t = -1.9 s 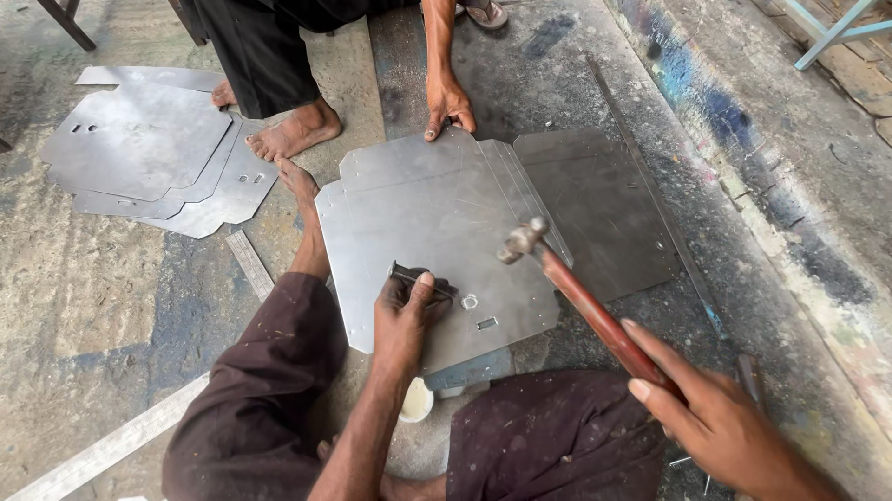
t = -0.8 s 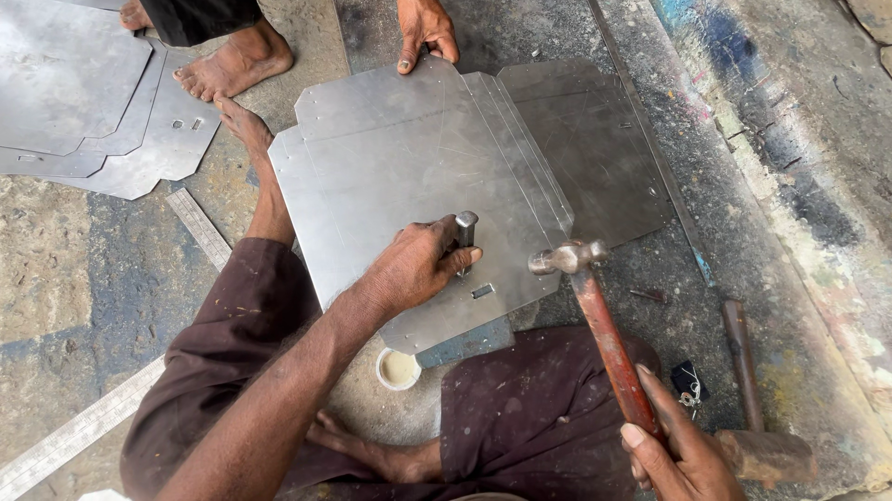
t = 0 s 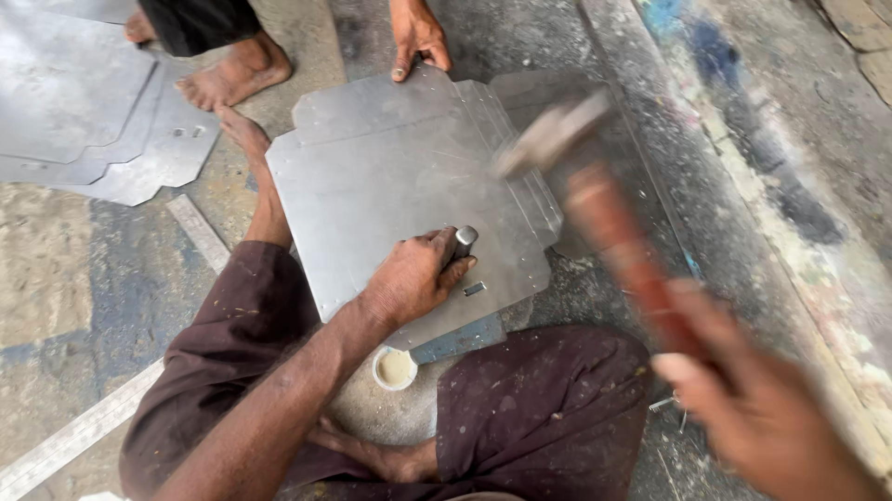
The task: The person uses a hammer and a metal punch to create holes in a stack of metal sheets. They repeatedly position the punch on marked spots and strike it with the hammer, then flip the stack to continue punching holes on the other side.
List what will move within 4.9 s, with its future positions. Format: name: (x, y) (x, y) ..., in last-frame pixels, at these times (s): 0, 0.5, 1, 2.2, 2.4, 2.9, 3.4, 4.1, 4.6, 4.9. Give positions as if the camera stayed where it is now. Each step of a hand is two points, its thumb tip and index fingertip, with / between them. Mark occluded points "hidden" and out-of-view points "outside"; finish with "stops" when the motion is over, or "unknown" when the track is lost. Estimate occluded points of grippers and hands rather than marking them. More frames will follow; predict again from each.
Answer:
ball-peen hammer with red handle: (620, 244) (797, 236) (855, 240) (560, 303) (685, 267) (845, 303) (704, 296) (633, 301) (620, 316) (703, 313)
left hand: (474, 261)/(455, 251) (475, 259)/(456, 253) (472, 261)/(451, 248) (470, 271)/(462, 243) (466, 256)/(451, 247) (470, 270)/(458, 255) (466, 275)/(452, 260) (463, 277)/(457, 253) (461, 271)/(454, 255) (462, 280)/(454, 265)
right hand: (684, 372)/(694, 306) (730, 384)/(754, 311) (751, 405)/(772, 333) (612, 409)/(615, 336) (697, 411)/(724, 333) (740, 439)/(762, 374) (700, 439)/(727, 373) (616, 396)/(634, 342) (633, 424)/(655, 364) (682, 437)/(706, 378)

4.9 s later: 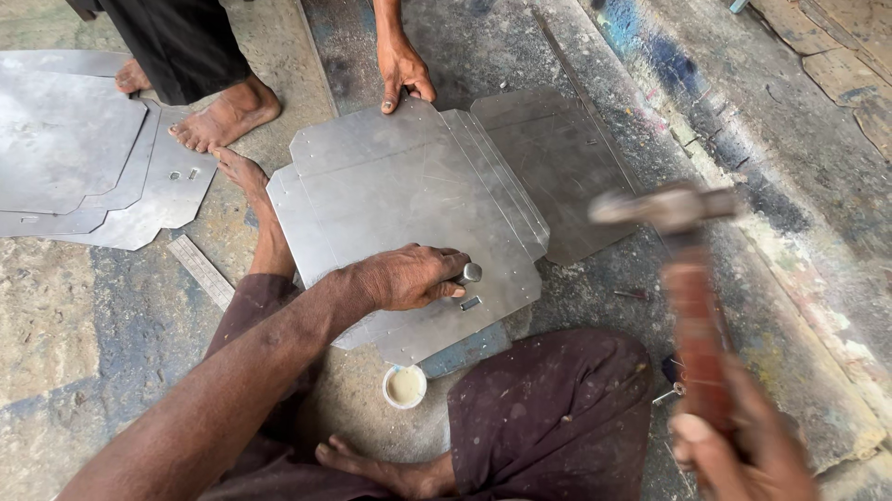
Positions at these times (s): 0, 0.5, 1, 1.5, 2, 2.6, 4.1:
ball-peen hammer with red handle: (693, 306) (604, 342) (582, 319) (590, 292) (657, 313) (604, 338) (581, 327)
steel punch: (468, 276) (471, 285) (423, 246) (299, 288) (382, 304) (414, 308) (399, 273)
left hand: (463, 295)/(454, 281) (458, 303)/(475, 283) (437, 275)/(441, 256) (296, 283)/(302, 278) (402, 304)/(392, 296) (428, 314)/(415, 298) (410, 267)/(410, 280)
right hand: (687, 427)/(703, 368) (634, 445)/(650, 381) (612, 400)/(627, 346) (607, 347)/(621, 306) (661, 390)/(680, 349) (635, 423)/(644, 370) (616, 406)/(616, 354)

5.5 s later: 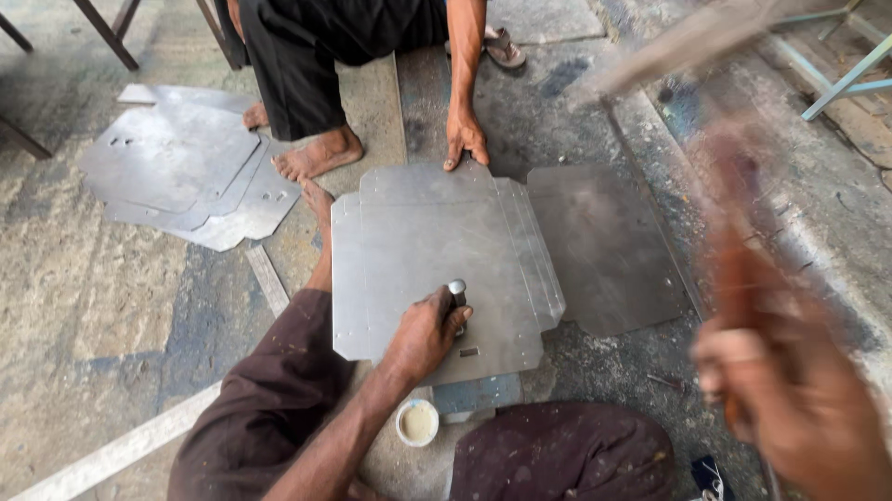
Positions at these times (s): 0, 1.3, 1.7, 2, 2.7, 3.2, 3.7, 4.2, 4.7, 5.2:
ball-peen hammer with red handle: (732, 223) (609, 308) (540, 323) (768, 221) (531, 329) (537, 334) (606, 326) (820, 296) (788, 270) (817, 307)
steel punch: (459, 303) (442, 308) (456, 309) (453, 311) (457, 314) (458, 318) (448, 307) (459, 315) (460, 318) (468, 320)
left hand: (468, 309)/(452, 309) (455, 309)/(444, 311) (464, 316)/(450, 312) (463, 317)/(451, 312) (465, 323)/(454, 316) (466, 328)/(457, 319) (460, 313)/(449, 314) (472, 330)/(456, 324) (472, 330)/(460, 325) (472, 337)/(458, 327)
right hand: (681, 343)/(697, 252) (663, 432)/(667, 358) (615, 385)/(597, 329) (702, 351)/(724, 267) (589, 408)/(574, 334) (586, 407)/(573, 335) (663, 444)/(669, 372) (745, 408)/(747, 391) (763, 406)/(778, 320) (725, 424)/(731, 408)

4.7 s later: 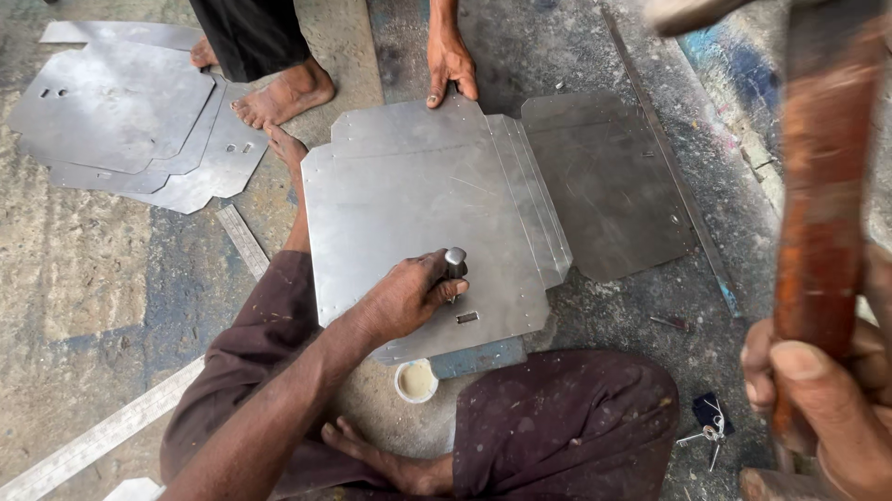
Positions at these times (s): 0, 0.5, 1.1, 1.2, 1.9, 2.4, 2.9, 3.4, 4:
ball-peen hammer with red handle: (822, 209) (838, 244) (662, 287) (667, 295) (652, 308) (680, 366) (688, 379) (651, 365) (669, 346)
steel punch: (454, 273) (463, 274) (454, 274) (461, 274) (417, 262) (356, 284) (397, 287) (396, 263) (493, 250)
notched metal sheet: (433, 227) (433, 227) (433, 227) (433, 227) (433, 227) (448, 230) (468, 219) stops
left hand: (467, 286)/(455, 280) (468, 293)/(453, 282) (466, 287)/(458, 280) (470, 293)/(461, 283) (435, 272)/(428, 266) (355, 278)/(361, 287) (392, 281)/(399, 281) (403, 263)/(391, 257) (506, 254)/(500, 255)
right hand: (782, 358)/(805, 265) (734, 370)/(739, 352) (720, 417)/(733, 349) (723, 426)/(730, 351) (695, 430)/(712, 365) (693, 455)/(717, 414) (685, 460)/(704, 411) (653, 444)/(681, 403) (670, 429)/(696, 388)

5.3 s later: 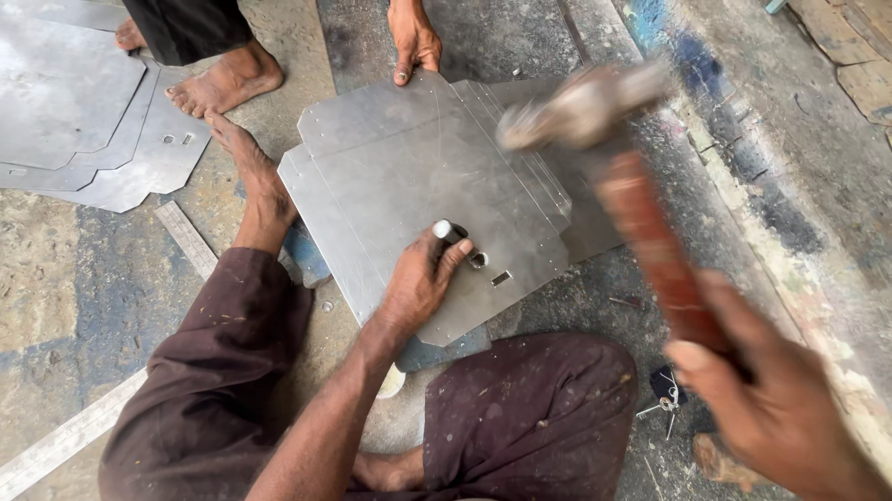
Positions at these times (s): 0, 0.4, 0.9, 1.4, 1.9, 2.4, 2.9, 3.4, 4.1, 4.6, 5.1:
ball-peen hammer with red handle: (652, 237) (644, 320) (556, 349) (570, 328) (454, 379) stops
steel punch: (456, 241) (443, 234) (440, 230) (441, 227) (445, 230) (450, 235) (458, 232) (436, 236) (467, 263) (347, 299) (321, 339)
notched metal sheet: (426, 207) (426, 207) (427, 209) (427, 210) (428, 213) (429, 219) (443, 220) (415, 220) (461, 243) (523, 145) (401, 251)
left hand: (470, 245)/(459, 249) (449, 229)/(442, 238) (448, 227)/(441, 237) (451, 226)/(442, 235) (457, 224)/(448, 230) (461, 230)/(453, 234) (467, 226)/(456, 231) (448, 233)/(440, 237) (476, 256)/(467, 260) (329, 269)/(363, 258) (337, 324)/(333, 311)
right hand: (683, 363)/(689, 292) (633, 375)/(640, 336) (565, 369)/(550, 337) (572, 333)/(567, 326) (483, 280)/(475, 263) (487, 271)/(487, 250) (490, 254)/(491, 237) (519, 261)/(508, 260) (549, 302)/(544, 283) (578, 292)/(584, 269) (499, 351)/(505, 322)

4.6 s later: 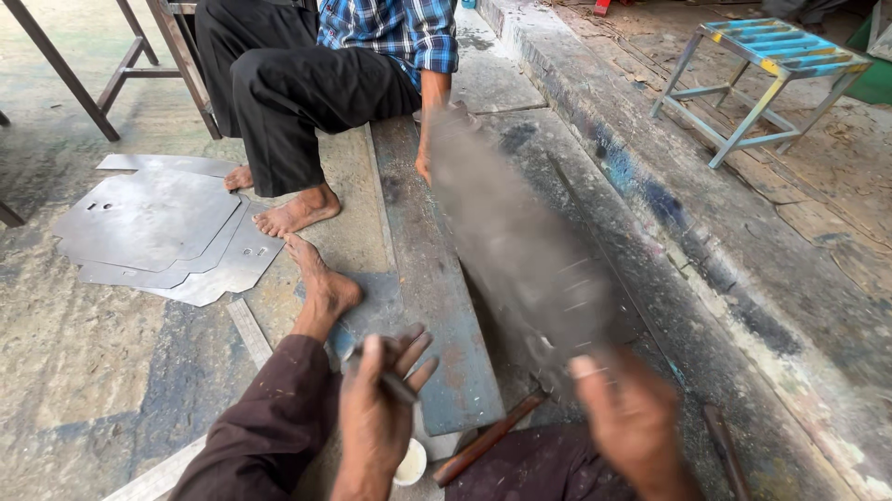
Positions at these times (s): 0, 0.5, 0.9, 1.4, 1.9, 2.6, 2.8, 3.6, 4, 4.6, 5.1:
ball-peen hammer with red handle: (488, 437) (488, 437) (483, 448) (558, 431) (553, 431) (508, 392) (537, 372) (551, 372) (519, 388) (519, 395) (512, 399)
steel punch: (382, 376) (345, 430) (350, 435) (416, 468) (408, 433) (413, 432) stops
notched metal sheet: (527, 250) (426, 345) (428, 338) (430, 337) (432, 321) stops
left hand: (371, 347)/(397, 342) (362, 414)/(358, 404) (333, 405)/(349, 397) (448, 454)/(434, 451) (438, 413)/(437, 417) (446, 413)/(443, 420) stops
right hand: (581, 374)/(585, 353) (516, 443)/(521, 415) (484, 427)/(489, 422) (554, 426)/(563, 401) outside/(604, 452) (594, 468)/(587, 412) (589, 455)/(589, 400) (598, 447)/(598, 398) (589, 452)/(582, 405) (590, 464)/(581, 411) (587, 465)/(578, 415)

